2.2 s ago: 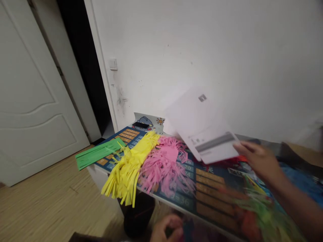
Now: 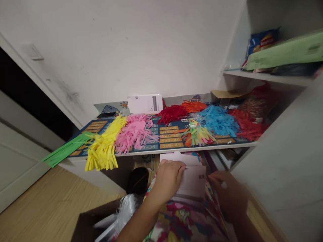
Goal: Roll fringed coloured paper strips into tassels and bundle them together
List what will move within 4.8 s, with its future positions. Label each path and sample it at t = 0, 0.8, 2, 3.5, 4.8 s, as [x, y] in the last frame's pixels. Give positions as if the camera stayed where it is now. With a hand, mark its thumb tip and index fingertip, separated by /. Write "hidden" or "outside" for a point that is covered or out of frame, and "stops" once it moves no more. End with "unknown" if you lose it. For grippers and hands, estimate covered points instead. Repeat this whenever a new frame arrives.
white printed packaging card: [189, 177] [190, 182] [193, 188] [163, 184] [174, 170]
left hand: [183, 167]/[186, 171] [180, 166]/[177, 153] [178, 174]/[182, 178] [153, 186]/[158, 189] [171, 162]/[169, 168]
right hand: [209, 176]/[208, 176] [205, 174]/[201, 165] [189, 170]/[184, 174] [167, 186]/[172, 172] [178, 177]/[173, 178]

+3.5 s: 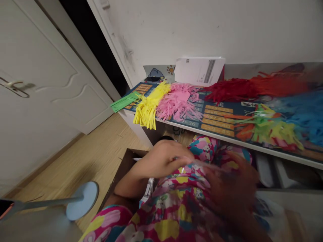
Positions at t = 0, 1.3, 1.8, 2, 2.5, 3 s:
white printed packaging card: [202, 165] [217, 156] [237, 184] [226, 186] [224, 184] [223, 184]
left hand: [194, 163]/[197, 167] [218, 147]/[211, 151] [227, 204]/[224, 197] [223, 235]/[211, 200] [230, 218]/[234, 189] [225, 213]/[240, 194]
right hand: [204, 167]/[215, 158] [220, 166]/[212, 164] [245, 207]/[231, 167] [227, 195]/[215, 167] [229, 186]/[225, 173] [230, 187]/[228, 187]

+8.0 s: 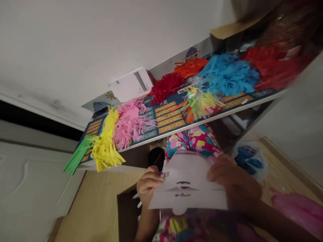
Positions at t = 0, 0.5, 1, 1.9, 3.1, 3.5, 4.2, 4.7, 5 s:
white printed packaging card: [188, 182] [194, 184] [192, 172] [186, 158] [187, 158] [187, 156] [177, 166] [175, 174] [184, 167]
left hand: [159, 191]/[162, 186] [166, 185]/[167, 185] [177, 193]/[173, 184] [183, 183]/[180, 190] [188, 184]/[179, 174] [189, 181]/[181, 174] [172, 179]/[174, 184] [160, 163]/[158, 161] [164, 153]/[167, 156]
right hand: [221, 185]/[215, 186] [229, 185]/[220, 185] [217, 189]/[219, 182] [201, 177]/[211, 187] [196, 176]/[207, 181] [194, 172]/[204, 175] [198, 176]/[202, 184] [172, 145]/[176, 149] [192, 138]/[194, 141]

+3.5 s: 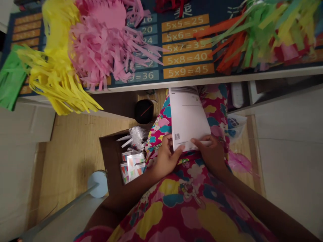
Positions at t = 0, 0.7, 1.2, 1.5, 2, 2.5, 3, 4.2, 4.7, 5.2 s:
white printed packaging card: [189, 120] [177, 130] [187, 152] [197, 140] [201, 138] [201, 141] [210, 140] [199, 120] [193, 124] [185, 130]
tan glossy backing sheet: outside outside outside outside outside outside outside outside hidden [282, 40]
left hand: [185, 148]/[176, 138] [167, 145]/[167, 148] [169, 134]/[163, 128] [176, 115]/[173, 119] [176, 108]/[180, 116] [175, 112]/[177, 112] [181, 117]/[178, 117] [167, 105]/[161, 118] unknown
right hand: [192, 139]/[201, 143] [198, 145]/[197, 151] [204, 103]/[196, 111] [236, 99]/[223, 104] [237, 108]/[223, 107] [232, 110]/[219, 116] [230, 111]/[212, 118] outside unknown

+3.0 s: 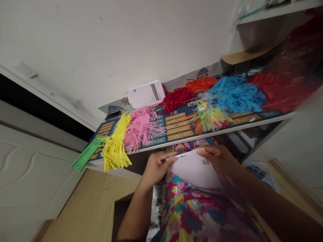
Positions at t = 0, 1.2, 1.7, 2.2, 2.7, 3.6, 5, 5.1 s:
white printed packaging card: [197, 170] [196, 162] [190, 164] [184, 167] [199, 184] [178, 184] stops
tan glossy backing sheet: [242, 56] [242, 56] [239, 53] [213, 119] [191, 154] [171, 158] [163, 162] [164, 163]
left hand: [177, 158]/[179, 159] [173, 154]/[172, 164] unknown
right hand: [197, 152]/[196, 157] [223, 90]/[224, 94] [230, 51]/[231, 54] [227, 135]/[219, 134] [208, 146]/[199, 141] [179, 138]/[181, 126] [174, 152]/[170, 148] [175, 152]/[170, 148]

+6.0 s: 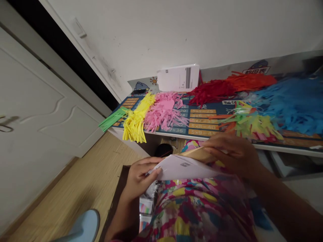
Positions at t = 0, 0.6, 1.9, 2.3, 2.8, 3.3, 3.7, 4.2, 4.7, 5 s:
white printed packaging card: [189, 169] [199, 182] [192, 175] [194, 177] [195, 176] [195, 177] [196, 176] [197, 177] [200, 179] [200, 179]
tan glossy backing sheet: [194, 155] [208, 165] [203, 160] [205, 159] [205, 157] [205, 157] [205, 157] [206, 157] [210, 160] [210, 160]
left hand: [160, 169]/[165, 169] [165, 165]/[166, 168] [169, 169]/[173, 170] [171, 167]/[173, 170] [173, 165]/[174, 170] [174, 166]/[174, 169] [174, 165]/[174, 169] [175, 165]/[175, 169] [176, 167]/[176, 170] [177, 167]/[177, 171]
right hand: [207, 147]/[201, 148] [216, 156]/[209, 158] [214, 152]/[210, 152] [219, 154]/[210, 154] [214, 152]/[210, 148] [220, 153]/[209, 155] [219, 154]/[208, 155] [211, 150]/[210, 148] [216, 151]/[213, 153] [217, 152]/[214, 154]

